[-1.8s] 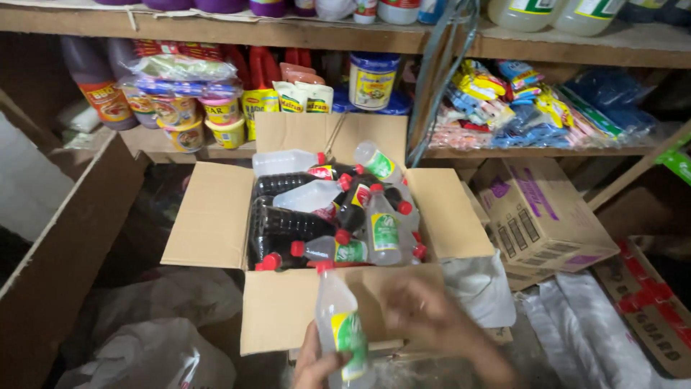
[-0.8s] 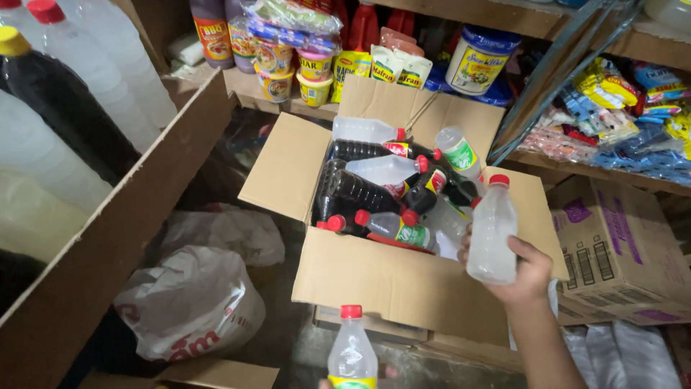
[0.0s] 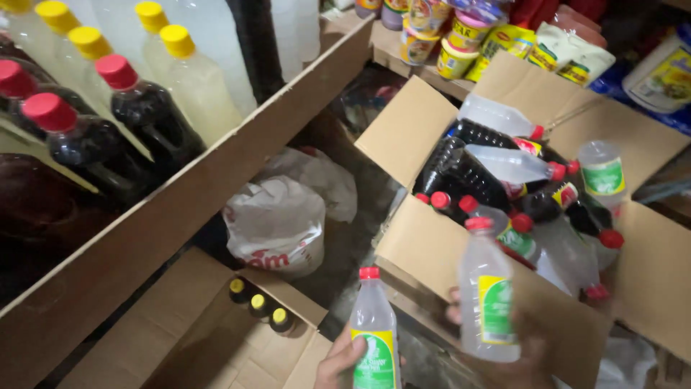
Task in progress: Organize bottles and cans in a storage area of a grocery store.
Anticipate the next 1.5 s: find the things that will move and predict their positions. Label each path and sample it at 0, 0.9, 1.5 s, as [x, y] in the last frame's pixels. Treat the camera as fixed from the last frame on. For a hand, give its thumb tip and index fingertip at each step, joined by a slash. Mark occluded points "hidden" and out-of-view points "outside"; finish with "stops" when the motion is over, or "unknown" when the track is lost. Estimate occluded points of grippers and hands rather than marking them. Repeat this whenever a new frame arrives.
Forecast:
clear vinegar bottle with red cap and green label: [374, 335] [294, 346] outside
left hand: [357, 340]/[375, 303] [315, 370]/[252, 317] outside

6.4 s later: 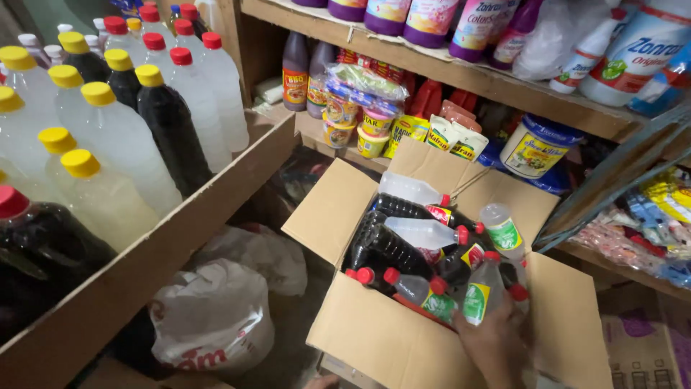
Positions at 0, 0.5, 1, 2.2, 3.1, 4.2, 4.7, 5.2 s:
clear vinegar bottle with red cap and green label: [482, 292] [469, 290] outside outside outside outside outside outside
right hand: [456, 312]/[506, 295] [478, 362]/[483, 335] unknown

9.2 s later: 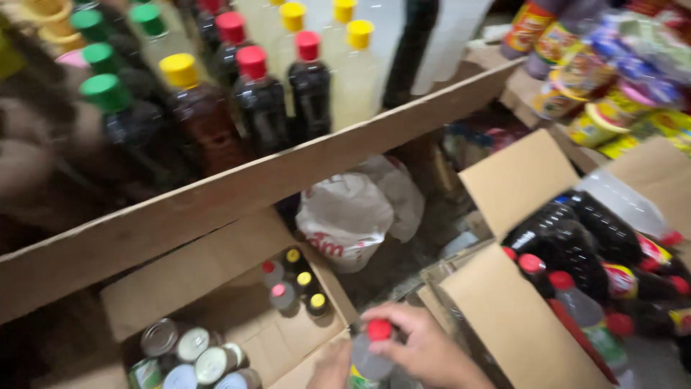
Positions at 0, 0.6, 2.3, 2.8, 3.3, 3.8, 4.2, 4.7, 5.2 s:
clear vinegar bottle with red cap and green label: [370, 354] [283, 329] hidden hidden hidden hidden hidden [295, 316] [295, 316]
clear vinegar bottle with red cap and green label: outside outside outside outside outside outside [598, 331] [475, 337] [433, 334]
right hand: [375, 345]/[367, 318] [339, 380]/[341, 349] [373, 341]/[363, 335] [663, 348]/[655, 332] outside outside [608, 356]/[621, 298] [544, 324]/[544, 283] [506, 287]/[472, 292]

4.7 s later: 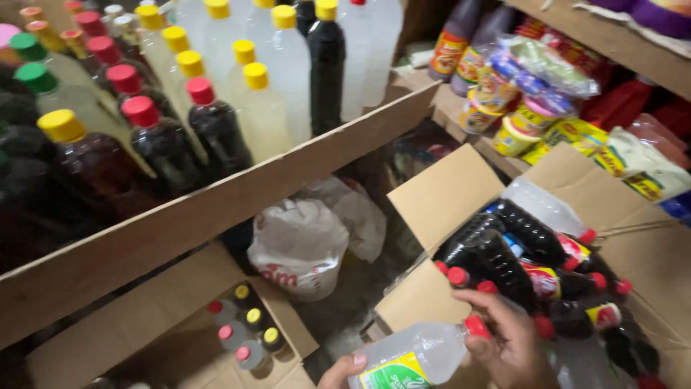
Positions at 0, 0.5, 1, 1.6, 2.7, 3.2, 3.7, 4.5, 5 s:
clear vinegar bottle with red cap and green label: [410, 359] [370, 361] [280, 367] [255, 366] [275, 357] [282, 357] stops
clear vinegar bottle with red cap and green label: [545, 209] [545, 209] [545, 209] [545, 209] [545, 209] [545, 209] [545, 209] [545, 211] [562, 203]
left hand: [359, 357]/[386, 343] [334, 352]/[360, 356] [249, 374]/[265, 366] outside/[261, 368] outside/[280, 355] unknown
right hand: [464, 339]/[465, 297] [417, 307]/[393, 315] [274, 368]/[277, 345] [263, 374]/[258, 354] [275, 379]/[275, 351] [316, 375]/[308, 362] [542, 286]/[532, 271] [575, 242]/[585, 231] [610, 232]/[616, 239]

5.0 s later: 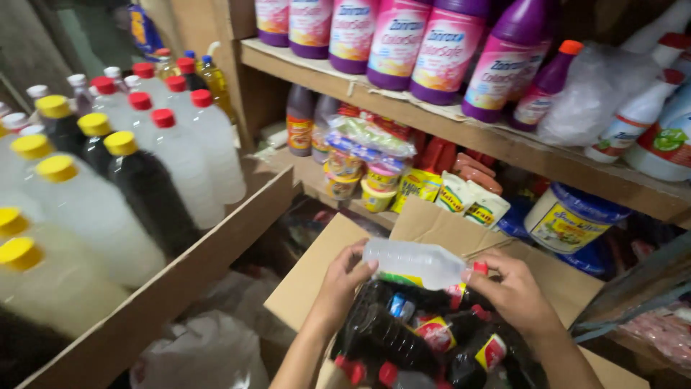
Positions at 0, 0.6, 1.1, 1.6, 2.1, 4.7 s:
clear vinegar bottle with red cap and green label: [419, 265] outside outside outside outside hidden
left hand: [372, 261]/[375, 252] outside outside outside outside unknown
right hand: [464, 277]/[473, 280] outside/[315, 356] outside outside outside outside

